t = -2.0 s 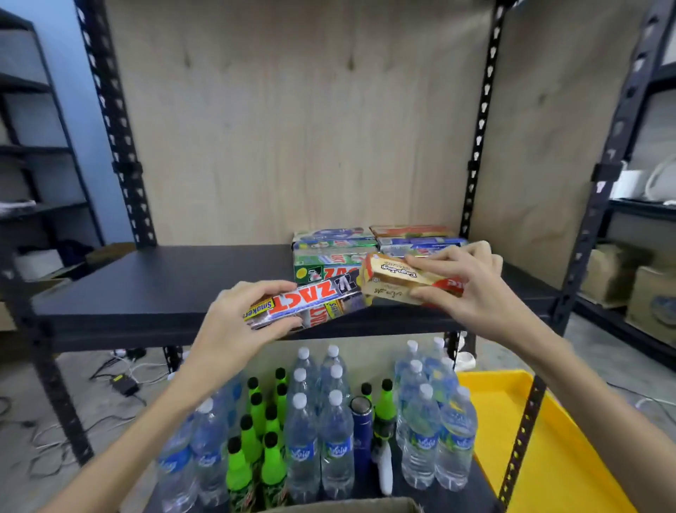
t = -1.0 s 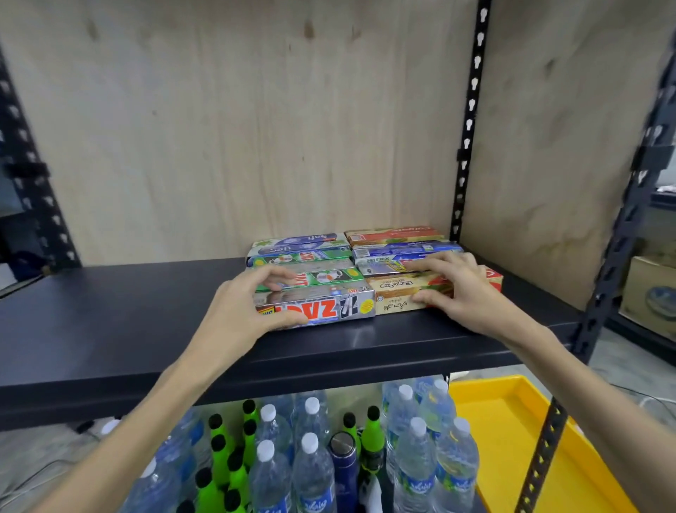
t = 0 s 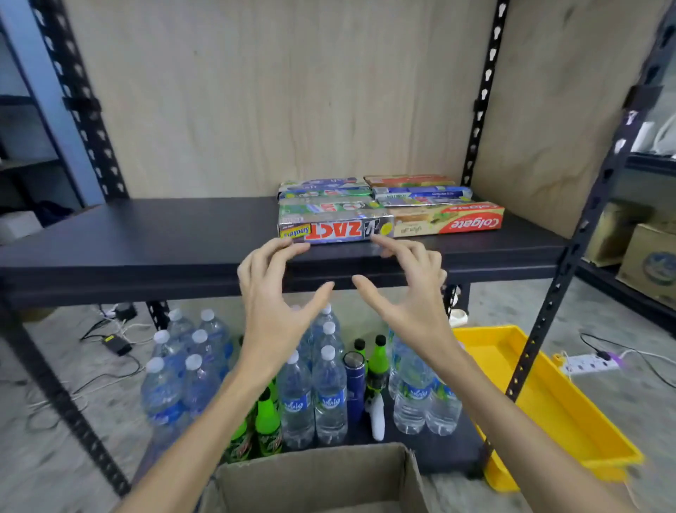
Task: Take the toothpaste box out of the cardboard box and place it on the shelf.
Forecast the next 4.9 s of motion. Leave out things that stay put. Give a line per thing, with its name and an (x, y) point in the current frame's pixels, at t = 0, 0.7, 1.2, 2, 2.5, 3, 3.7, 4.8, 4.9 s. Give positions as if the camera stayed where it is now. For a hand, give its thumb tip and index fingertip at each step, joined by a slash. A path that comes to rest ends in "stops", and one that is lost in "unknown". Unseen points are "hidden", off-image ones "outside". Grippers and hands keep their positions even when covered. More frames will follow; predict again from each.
green Zact Whitening toothpaste box: hidden hidden outside (261, 503) (231, 414) (122, 277) (103, 237) (114, 212) (113, 213)
green Zact Whitening toothpaste box: hidden outside outside (318, 501) (302, 439) (252, 296) (207, 233) (224, 214) (224, 214)
left hand: (330, 284)/(309, 247) (272, 512)/(245, 498) outside outside/(251, 484) (243, 433)/(224, 406) (120, 288)/(111, 251) (106, 216)/(131, 216) (153, 213)/(151, 199) (153, 215)/(150, 196)
right hand: (357, 278)/(372, 238) outside/(329, 474) outside (304, 507)/(315, 465) (286, 437)/(297, 387) (238, 283)/(231, 224) (189, 231)/(195, 186) (210, 217)/(209, 193) (210, 218)/(209, 192)

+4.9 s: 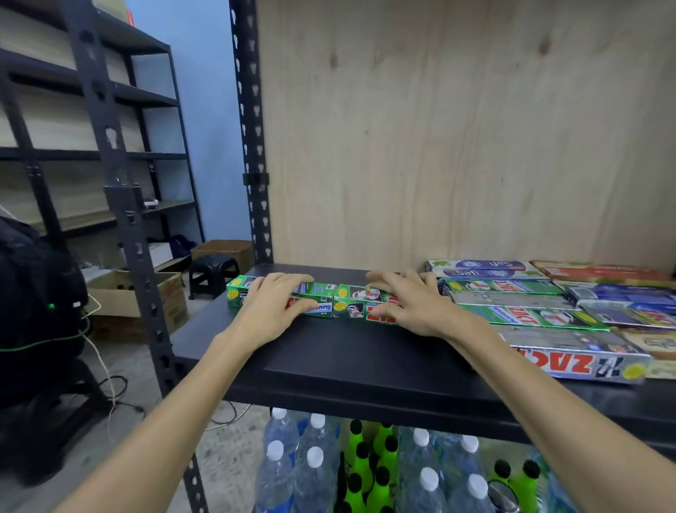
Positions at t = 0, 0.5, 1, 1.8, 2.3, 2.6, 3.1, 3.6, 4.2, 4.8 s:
red Colgate toothpaste box: outside outside outside outside outside outside outside outside (284, 374) (275, 330)
silver Zact Smokers toothpaste box: outside outside outside outside outside outside outside outside (490, 388) (389, 315)
left hand: (315, 299)/(310, 276) (353, 322)/(336, 285) (404, 473)/(379, 421) outside outside outside outside outside (253, 383)/(259, 338) (247, 327)/(261, 302)
right hand: (370, 308)/(367, 275) (375, 320)/(377, 278) (442, 447)/(443, 403) outside outside outside outside outside (485, 391)/(466, 329) (386, 316)/(366, 284)

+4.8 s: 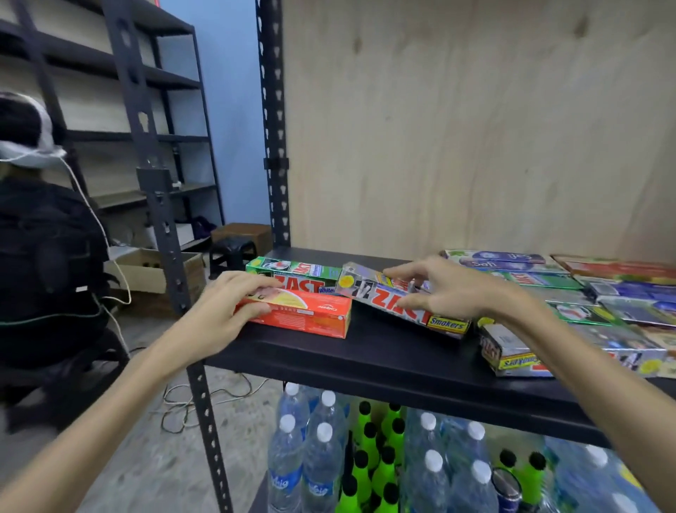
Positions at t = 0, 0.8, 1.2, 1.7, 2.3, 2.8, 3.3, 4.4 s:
green Zact Whitening toothpaste box: (296, 275) (296, 275) (296, 275) (303, 271) (316, 246) (319, 246) (318, 240) (318, 240)
green Zact Whitening toothpaste box: (401, 288) (401, 288) (401, 288) (401, 288) (401, 288) (401, 288) (383, 281) (346, 268)
red Colgate toothpaste box: (290, 310) (272, 301) (281, 295) stops
silver Zact Smokers toothpaste box: (401, 301) (406, 316) stops
left hand: (264, 305)/(278, 283) (314, 310)/(311, 285) (303, 277)/(306, 263) (292, 270)/(291, 251) (295, 249)/(292, 236) (298, 247)/(294, 236) (337, 280)/(348, 256) (318, 273)/(326, 261)
right hand: (398, 302)/(380, 271) (409, 324)/(393, 285) (386, 279)/(379, 266) (328, 270)/(333, 260) (341, 248)/(346, 232) (356, 255)/(361, 245) (354, 273)/(357, 259) (360, 282)/(367, 272)

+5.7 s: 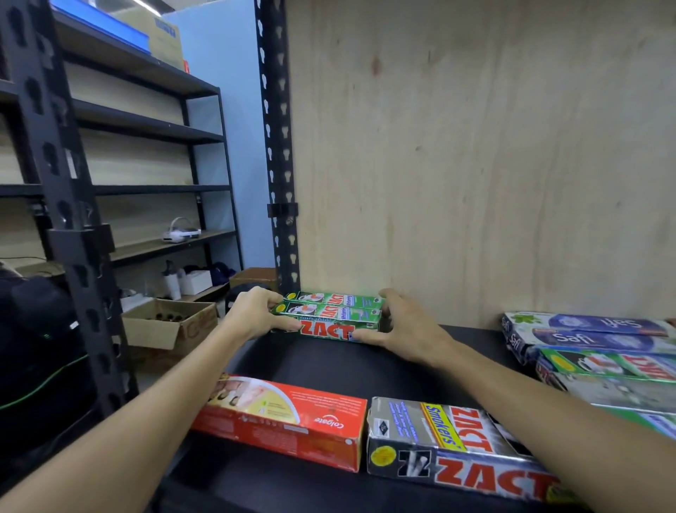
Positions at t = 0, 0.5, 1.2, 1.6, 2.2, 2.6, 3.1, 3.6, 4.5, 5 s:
green Zact Whitening toothpaste box: (623, 366) (623, 366) (623, 366) (646, 370) (537, 376) (412, 366) (322, 336) (320, 336) (326, 340) (326, 340)
left hand: (302, 327)/(283, 302) (306, 324)/(288, 287) (556, 362)/(538, 332) (547, 363)/(556, 349) (471, 360)/(469, 338) (366, 371)/(358, 338) (286, 344)/(273, 309) (286, 348)/(271, 313) (458, 359)/(434, 318) (660, 448)/(604, 398)
right hand: (353, 334)/(376, 298) (368, 322)/(393, 279) (626, 357)/(632, 326) outside/(670, 342) (598, 366)/(559, 327) (440, 354)/(431, 318) (349, 354)/(366, 300) (353, 349)/(366, 314) (482, 364)/(493, 310) outside

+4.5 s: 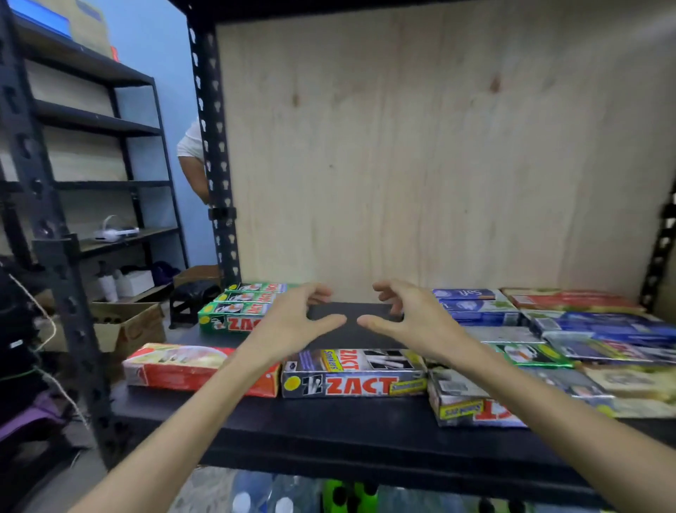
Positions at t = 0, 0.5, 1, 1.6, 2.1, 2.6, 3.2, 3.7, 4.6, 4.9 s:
green Zact Whitening toothpaste box: (507, 354) (483, 355) (481, 355) (421, 349) (306, 338) (253, 333) (261, 320) (288, 361) (269, 342) (252, 320)
left hand: (346, 318)/(335, 293) (452, 357)/(433, 335) (440, 360)/(422, 333) (385, 345)/(381, 314) (262, 338)/(270, 322) (216, 330)/(214, 310) (228, 309)/(216, 289) (256, 346)/(226, 319) (235, 354)/(226, 324) (214, 322)/(213, 298)
right hand: (359, 320)/(373, 285) (485, 361)/(486, 338) (469, 361)/(460, 314) (408, 348)/(407, 301) (347, 346)/(346, 310) (292, 342)/(299, 322) (303, 324)/(307, 296) (311, 393)/(334, 360) (305, 337)/(311, 306) (277, 319)/(297, 305)

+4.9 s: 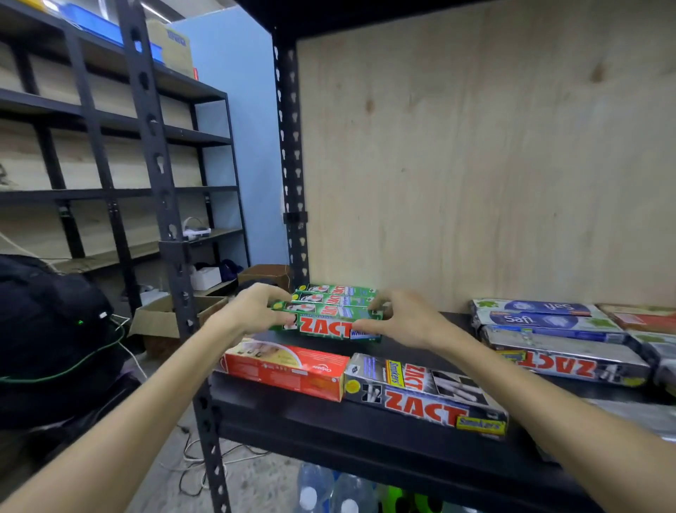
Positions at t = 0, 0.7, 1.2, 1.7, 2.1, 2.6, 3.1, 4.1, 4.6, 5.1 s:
silver Zact Smokers toothpaste box: (423, 395) (423, 395) (423, 395) (423, 395) (423, 395) (423, 395) (423, 395) (423, 395) (423, 395) (445, 384)
green Zact Whitening toothpaste box: (327, 322) (321, 330) (318, 328) (318, 329) (319, 329) (319, 329) (317, 329) (317, 329) (311, 330) (311, 330)
left hand: (293, 321)/(290, 298) (295, 340)/(277, 308) (295, 336)/(280, 306) (293, 338)/(277, 304) (301, 334)/(281, 309) (299, 336)/(280, 309) (298, 336)/(279, 304) (299, 339)/(278, 304) (385, 356)/(387, 317) (427, 391)/(425, 349)
right hand: (353, 323)/(370, 309) (340, 340)/(354, 325) (340, 337)/(354, 322) (341, 338)/(358, 303) (342, 339)/(359, 303) (334, 337)/(359, 315) (332, 335)/(352, 313) (341, 318)/(365, 297) (424, 351)/(423, 342) (499, 410)/(494, 352)

